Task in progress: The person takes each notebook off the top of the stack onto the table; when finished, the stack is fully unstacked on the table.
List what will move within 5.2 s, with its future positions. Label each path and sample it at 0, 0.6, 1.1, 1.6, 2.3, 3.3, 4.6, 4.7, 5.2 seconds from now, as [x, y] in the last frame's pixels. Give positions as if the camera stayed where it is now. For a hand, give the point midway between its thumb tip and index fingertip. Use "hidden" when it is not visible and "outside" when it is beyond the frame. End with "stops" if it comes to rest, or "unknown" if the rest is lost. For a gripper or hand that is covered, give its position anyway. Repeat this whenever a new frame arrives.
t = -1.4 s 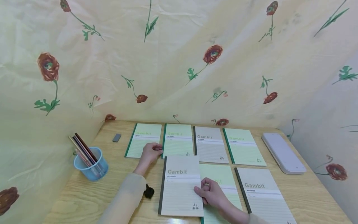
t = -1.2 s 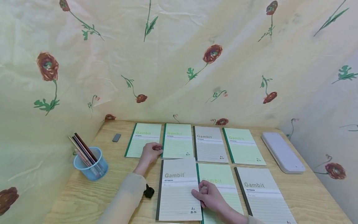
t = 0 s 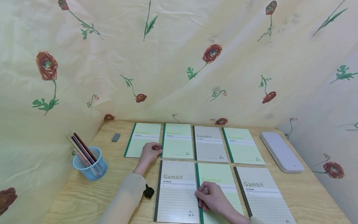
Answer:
light green Gambit notebook: [177, 141] [177, 141] [177, 141] [177, 141] [177, 141] [175, 141] [136, 174] [135, 178] [133, 189]
left hand: [168, 148] [168, 148] [168, 149] [169, 148] [171, 148] [166, 146] [126, 179] [125, 183] [122, 194]
right hand: [202, 194] [205, 182] [204, 157] [198, 149] stops

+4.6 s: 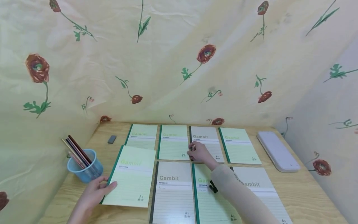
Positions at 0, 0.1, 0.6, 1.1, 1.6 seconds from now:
light green Gambit notebook: [131, 175] [130, 180] [129, 190] stops
left hand: [122, 181] [120, 185] [118, 196] [118, 204] [116, 206]

